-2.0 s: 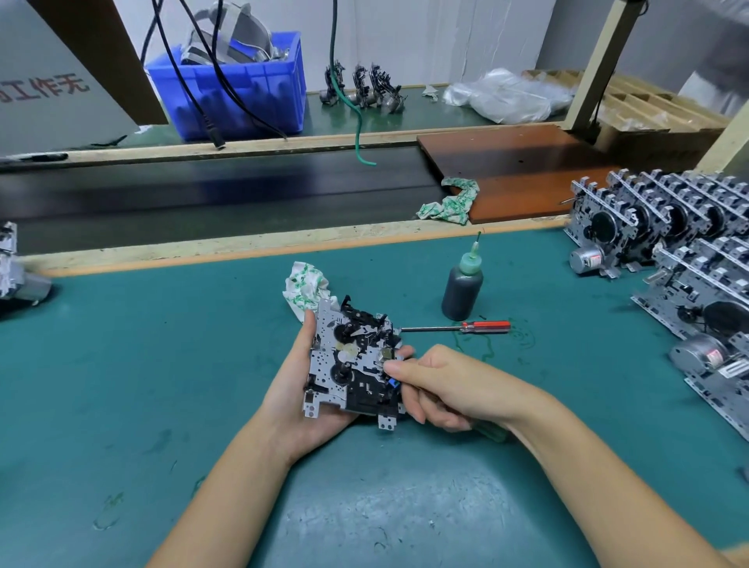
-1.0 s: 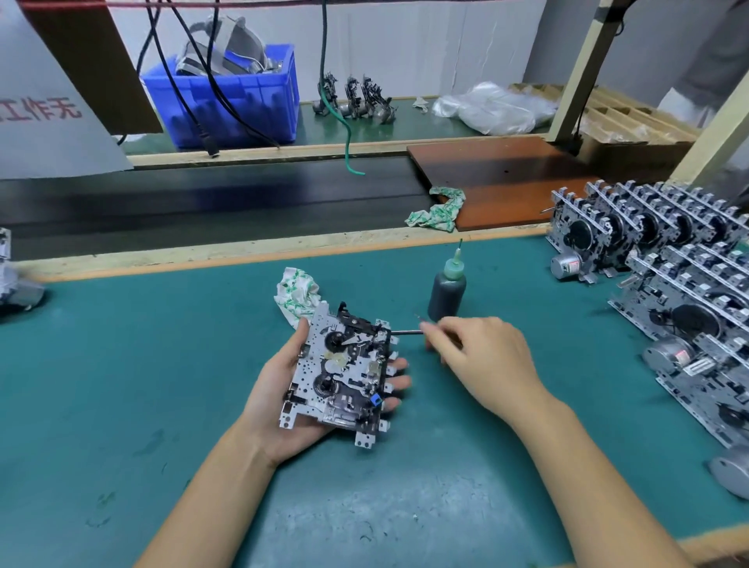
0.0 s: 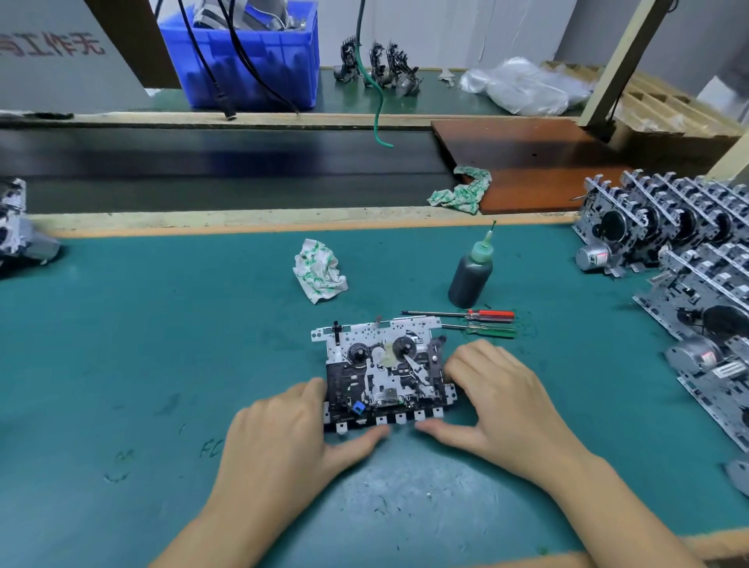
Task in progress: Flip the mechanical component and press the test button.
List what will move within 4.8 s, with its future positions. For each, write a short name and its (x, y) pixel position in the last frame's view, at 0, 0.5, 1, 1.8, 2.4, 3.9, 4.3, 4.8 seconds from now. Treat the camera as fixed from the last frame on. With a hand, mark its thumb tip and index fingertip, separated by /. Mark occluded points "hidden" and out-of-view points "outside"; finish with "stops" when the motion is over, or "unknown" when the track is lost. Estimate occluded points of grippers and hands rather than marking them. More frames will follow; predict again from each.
left hand: (399, 428)/(324, 421) (386, 425)/(315, 429) (381, 428)/(316, 422) (396, 433)/(322, 432) (382, 443)/(316, 433) (394, 454)/(330, 433) (387, 426)/(315, 434) (371, 395)/(304, 420)
right hand: (415, 414)/(456, 392) (412, 416)/(464, 400) (422, 409)/(468, 399) (415, 410)/(468, 400) (415, 418)/(469, 406) (413, 419)/(471, 409) (416, 418)/(468, 411) (433, 390)/(468, 412)

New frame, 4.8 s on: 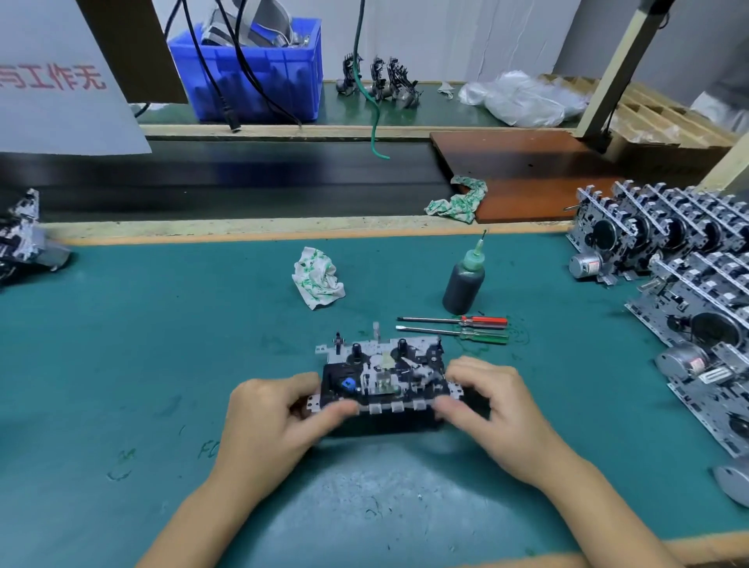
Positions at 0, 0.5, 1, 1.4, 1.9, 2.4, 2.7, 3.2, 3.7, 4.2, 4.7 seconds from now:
metal cassette mechanism: (384, 377) (385, 359) (392, 358) stops
left hand: (362, 396)/(299, 421) (340, 322)/(296, 376) (402, 327)/(412, 326) (405, 327)/(415, 328) stops
right hand: (424, 393)/(458, 415) (427, 333)/(462, 388) (401, 367)/(405, 332) (399, 366)/(402, 332) (406, 373)/(406, 331) (429, 381)/(443, 364) (404, 372)/(409, 327) (396, 366)/(408, 337) (425, 376)/(444, 360) (399, 369)/(404, 330) (410, 367)/(417, 320)

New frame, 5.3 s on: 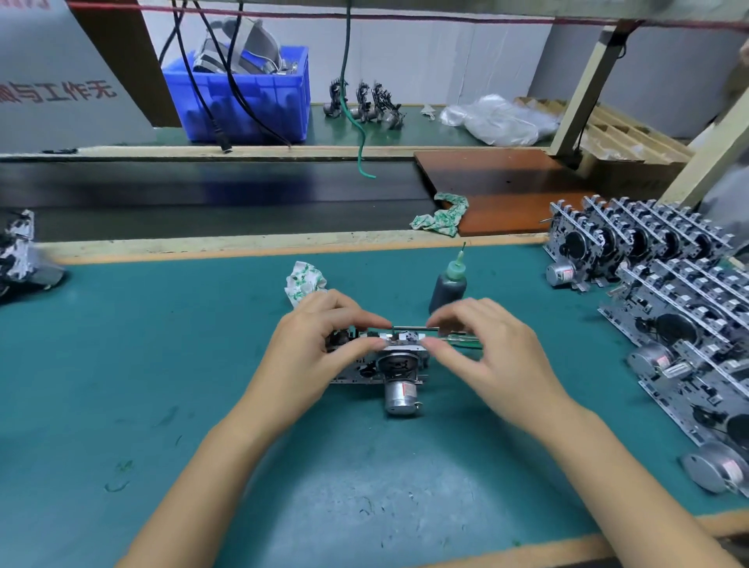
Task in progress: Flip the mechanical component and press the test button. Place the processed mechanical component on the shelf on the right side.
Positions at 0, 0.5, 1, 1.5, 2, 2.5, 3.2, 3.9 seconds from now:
metal cassette mechanism: (380, 363) (393, 360) (568, 233) (559, 260) (563, 259) (539, 247) stops
metal cassette mechanism: hidden hidden hidden hidden hidden outside outside (336, 323)
left hand: (388, 338)/(397, 327) (380, 337)/(380, 338) (554, 164)/(552, 155) (534, 197)/(539, 192) (541, 206)/(543, 206) (229, 348)/(231, 343) outside (353, 342)/(344, 325)
right hand: (417, 337)/(427, 331) (394, 344)/(436, 341) (559, 184)/(606, 205) (552, 208)/(564, 221) (562, 203)/(561, 192) (220, 325)/(233, 327) outside (383, 342)/(380, 320)

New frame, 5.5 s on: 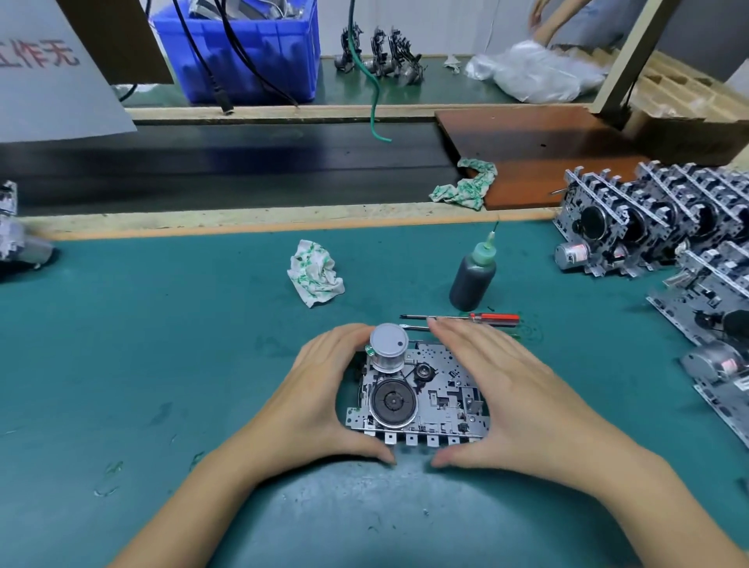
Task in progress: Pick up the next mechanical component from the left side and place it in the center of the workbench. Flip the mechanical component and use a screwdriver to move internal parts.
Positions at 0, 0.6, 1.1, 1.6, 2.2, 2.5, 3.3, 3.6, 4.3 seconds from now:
metal cassette mechanism: (419, 396) (397, 375) (353, 348) (355, 340) (360, 350) (362, 350) (371, 352) (372, 355) (369, 348)
green-handled screwdriver: (459, 331) (459, 331) (459, 331) (442, 336) (483, 415) (485, 418) (496, 421) (501, 423) (497, 394)
left hand: (406, 469)/(398, 339) (341, 351)/(428, 377) (323, 283)/(407, 314) (324, 290)/(402, 309) (334, 295)/(410, 325) (333, 296)/(405, 322) (342, 294)/(402, 321) (342, 294)/(402, 322) (308, 285)/(401, 323)
right hand: (425, 476)/(420, 318) (419, 443)/(347, 407) (388, 429)/(344, 394) (434, 337)/(445, 336) (402, 359)/(415, 410) (398, 359)/(423, 409) (397, 357)/(457, 403) (397, 359)/(461, 403) (435, 322)/(447, 354)

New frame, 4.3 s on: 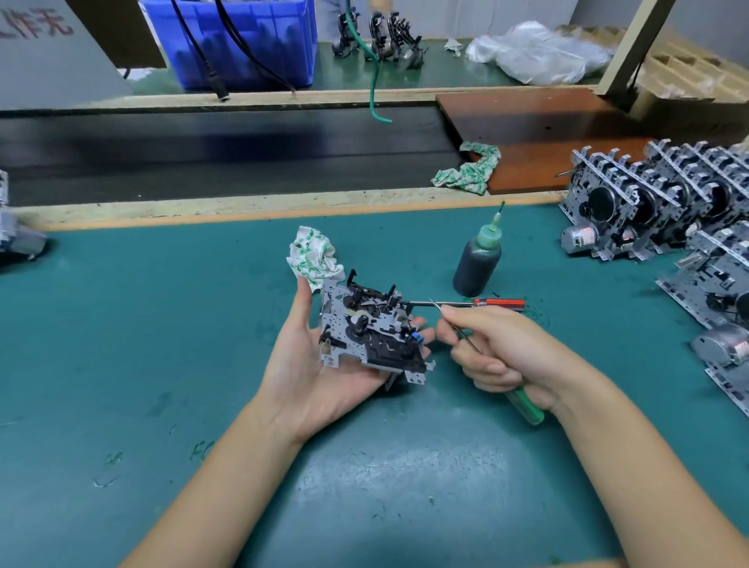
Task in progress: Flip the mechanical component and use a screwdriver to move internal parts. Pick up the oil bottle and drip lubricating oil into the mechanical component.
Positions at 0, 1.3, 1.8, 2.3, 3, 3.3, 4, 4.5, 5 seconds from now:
metal cassette mechanism: (372, 331) (366, 342) (365, 342) (365, 342) (364, 342) (366, 341) (378, 356) (383, 356) (384, 380)
green-handled screwdriver: (503, 381) (470, 374) stops
oil bottle with green cap: (477, 262) (479, 256) (504, 279) (495, 285) (495, 285) (512, 270) (493, 264) stops
left hand: (308, 271)/(404, 309) (339, 290)/(409, 310) (327, 281)/(408, 308) (329, 282)/(408, 306) (328, 281)/(410, 307) (325, 278)/(411, 311) (331, 277)/(430, 324) (323, 276)/(436, 326) (380, 306)/(443, 354)
right hand: (439, 307)/(452, 340) (474, 256)/(474, 238) (502, 247)/(486, 267) (485, 254)/(480, 288) (486, 256)/(475, 280) (513, 248)/(492, 260) (484, 266)/(504, 239) (464, 341)/(446, 292) (432, 407)/(439, 346)

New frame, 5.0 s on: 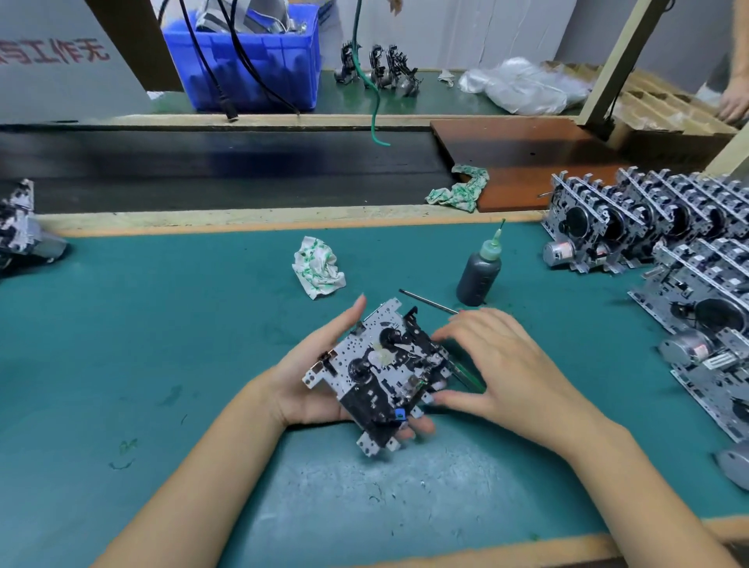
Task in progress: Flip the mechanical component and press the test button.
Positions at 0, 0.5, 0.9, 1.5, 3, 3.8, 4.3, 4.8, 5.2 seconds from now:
metal cassette mechanism: (382, 375) (398, 357) (396, 354) (397, 354) (394, 354) (389, 361) stops
left hand: (380, 305)/(435, 353) (353, 331)/(320, 353) (398, 403)/(330, 412) (396, 400)/(330, 398) (389, 400)/(318, 410) (390, 416)/(321, 408) (390, 421)/(315, 419) (317, 342)/(324, 402) (370, 334)/(360, 320)
right hand: (425, 400)/(432, 346) (421, 391)/(465, 369) (423, 381)/(461, 368) (420, 402)/(461, 378) (416, 396)/(457, 375) (412, 402)/(458, 385) (422, 383)/(456, 383) (443, 330)/(450, 386) (420, 363)/(426, 315)

